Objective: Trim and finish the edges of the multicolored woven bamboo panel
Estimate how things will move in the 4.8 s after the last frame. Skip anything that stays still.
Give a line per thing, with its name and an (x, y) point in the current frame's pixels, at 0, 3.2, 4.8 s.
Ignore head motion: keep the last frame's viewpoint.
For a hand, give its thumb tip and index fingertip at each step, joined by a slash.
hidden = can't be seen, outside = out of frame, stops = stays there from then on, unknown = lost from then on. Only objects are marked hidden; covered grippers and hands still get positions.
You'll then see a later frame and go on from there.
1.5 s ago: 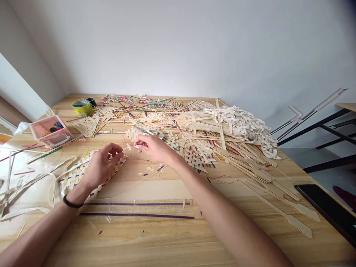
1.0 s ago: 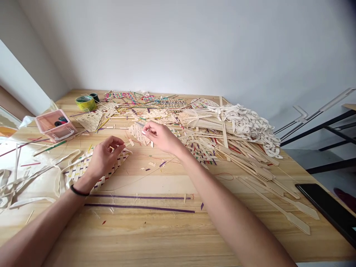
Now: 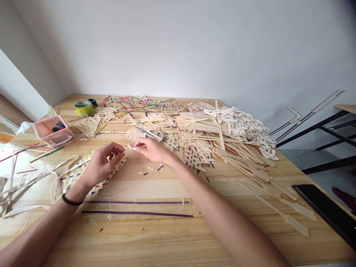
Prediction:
multicolored woven bamboo panel: (79, 175) (79, 182) (79, 182)
long white fabric binding strip: (28, 208) (28, 208) (107, 184)
needle with red thread: (219, 179) (233, 223) (159, 185)
left hand: (127, 154)/(125, 154) (115, 152)/(114, 152) (109, 170)/(109, 176)
right hand: (135, 147)/(136, 150) (263, 159)/(253, 166) (147, 170)/(149, 174)

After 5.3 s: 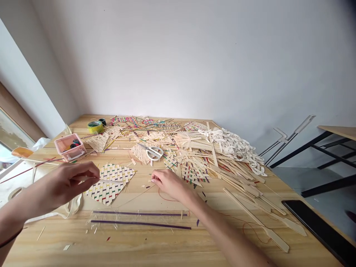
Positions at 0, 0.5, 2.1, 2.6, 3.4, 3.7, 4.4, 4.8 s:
multicolored woven bamboo panel: (111, 184) (111, 184) (111, 184) (119, 160) (149, 210) (149, 207) (147, 206) (148, 210)
long white fabric binding strip: (110, 181) (98, 173) (123, 204) (115, 203) (161, 179) (161, 183) (157, 182) (157, 182)
needle with red thread: (164, 198) (169, 199) (245, 210) (247, 210) (233, 211) (208, 195) (184, 186) (184, 187)
left hand: (95, 178)/(93, 181) (96, 181)/(95, 182) (124, 184)/(131, 167) (126, 147)/(121, 147) (151, 192)/(143, 196) (150, 193)/(148, 198) (148, 200)/(152, 199) (150, 200)/(152, 207)
right hand: (153, 179)/(152, 184) (145, 183)/(147, 184) (166, 190)/(164, 194) (169, 189)/(168, 194) (181, 180)/(180, 187) (178, 181)/(178, 188) (166, 182)/(169, 191) (167, 182)/(171, 191)

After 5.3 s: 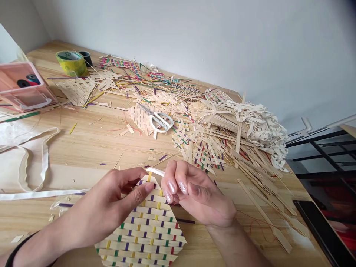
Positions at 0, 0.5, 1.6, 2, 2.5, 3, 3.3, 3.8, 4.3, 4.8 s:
multicolored woven bamboo panel: (144, 228) (144, 230) (135, 221) (122, 189) (133, 207) (173, 237) (155, 221) (155, 221) (157, 228) (152, 225)
long white fabric binding strip: (156, 171) (154, 172) (150, 171) (144, 150) (189, 197) (154, 183) (147, 180) (149, 180) (147, 180) (144, 173)
needle with red thread: (253, 222) (263, 226) (280, 235) (311, 245) (243, 216) (290, 229) (260, 210) (251, 210) (250, 212) (258, 226)
left hand: (156, 190)/(158, 198) (152, 183)/(152, 158) (136, 158)/(132, 167) (108, 127)/(103, 133) (119, 128)/(114, 134) (151, 175)/(147, 184) (141, 176)/(139, 179) (142, 173)/(138, 186) (149, 176)/(142, 189) (142, 167)/(134, 180)
right hand: (190, 187)/(188, 196) (183, 189)/(182, 196) (169, 182)/(171, 189) (184, 174)/(183, 179) (219, 163)/(212, 168) (159, 200)/(160, 199) (154, 193)/(155, 199) (157, 194)/(158, 199) (157, 185)/(157, 190) (162, 167)/(157, 175)

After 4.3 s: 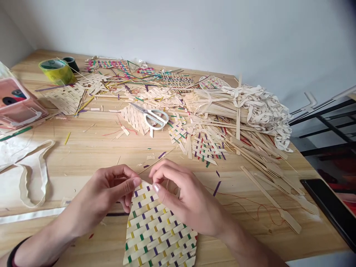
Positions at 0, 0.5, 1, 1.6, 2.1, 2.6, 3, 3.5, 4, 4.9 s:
multicolored woven bamboo panel: (159, 230) (155, 227) (153, 227) (152, 230) (141, 230) (133, 238) (132, 234) (135, 234) stops
long white fabric binding strip: (146, 182) (142, 175) (21, 218) (27, 217) (21, 218) (12, 221) (14, 220) (17, 219) (12, 220) (13, 219)
needle with red thread: (250, 204) (258, 220) (229, 210) (223, 212) (208, 210) (196, 214) (196, 210) (207, 210) (215, 212) (220, 210)
left hand: (146, 178)/(142, 191) (139, 170)/(133, 183) (137, 172)/(134, 184) (137, 174)/(135, 183) (132, 172)/(131, 183) (126, 177)/(118, 190) (126, 177)/(123, 187) (131, 171)/(132, 174) (134, 170)/(131, 182) (133, 171)/(130, 182)
right hand: (156, 186)/(156, 191) (158, 168)/(154, 176) (140, 175)/(144, 176) (141, 180)/(144, 180) (137, 172)/(135, 179) (133, 175)/(128, 184) (134, 172)/(132, 180) (136, 172)/(135, 179) stops

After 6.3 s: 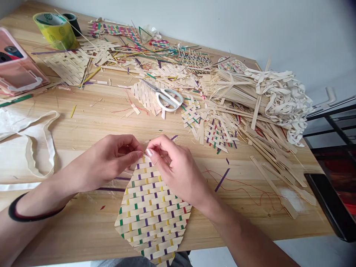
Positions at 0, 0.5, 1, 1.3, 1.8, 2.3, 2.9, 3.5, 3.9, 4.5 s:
multicolored woven bamboo panel: (152, 210) (151, 210) (151, 211) (150, 212) (147, 212) (147, 213) (143, 213) (142, 217) stops
long white fabric binding strip: (19, 186) (16, 187) (16, 187) (14, 188) (12, 190) (16, 188) (17, 189) (14, 191) (16, 190) (20, 189)
needle with red thread: (245, 191) (243, 192) (243, 191) (242, 193) (243, 195) (242, 193) (240, 193) (232, 194) (233, 195) (236, 197)
left hand: (146, 153)/(142, 162) (146, 152)/(142, 161) (146, 153)/(142, 161) (146, 153)/(141, 162) (147, 151)/(143, 159) (148, 150)/(143, 160) (146, 151)/(141, 160) (140, 156)/(135, 164) (135, 157)/(132, 165) (133, 159)/(133, 167)
right hand: (149, 151)/(149, 157) (149, 151)/(148, 157) (149, 151)/(148, 157) (148, 152)/(148, 159) (149, 151)/(148, 157) (149, 151)/(148, 158) (146, 153)/(145, 161) (146, 157)/(138, 164) (148, 159)/(136, 166) (151, 161)/(136, 166)

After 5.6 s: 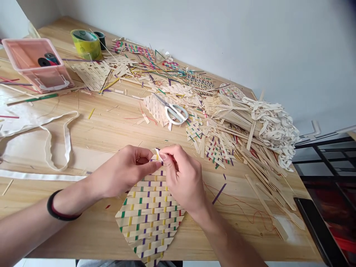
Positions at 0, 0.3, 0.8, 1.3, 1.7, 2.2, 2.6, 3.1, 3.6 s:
multicolored woven bamboo panel: (149, 213) (147, 211) (147, 211) (149, 211) (149, 208) (145, 208) (142, 210) (142, 209) (144, 207)
long white fabric binding strip: (42, 177) (38, 177) (38, 177) (41, 178) (44, 178) (44, 178) (48, 178) stops
needle with red thread: (245, 211) (244, 209) (247, 210) (242, 211) (241, 209) (238, 208) (235, 208) (235, 209) (233, 204)
left hand: (165, 166)/(150, 176) (163, 163)/(149, 175) (168, 159)/(163, 171) (163, 158)/(155, 175) (161, 156)/(156, 167) (160, 157)/(157, 168) (157, 158)/(157, 168) (158, 157)/(155, 169) (160, 156)/(158, 167)

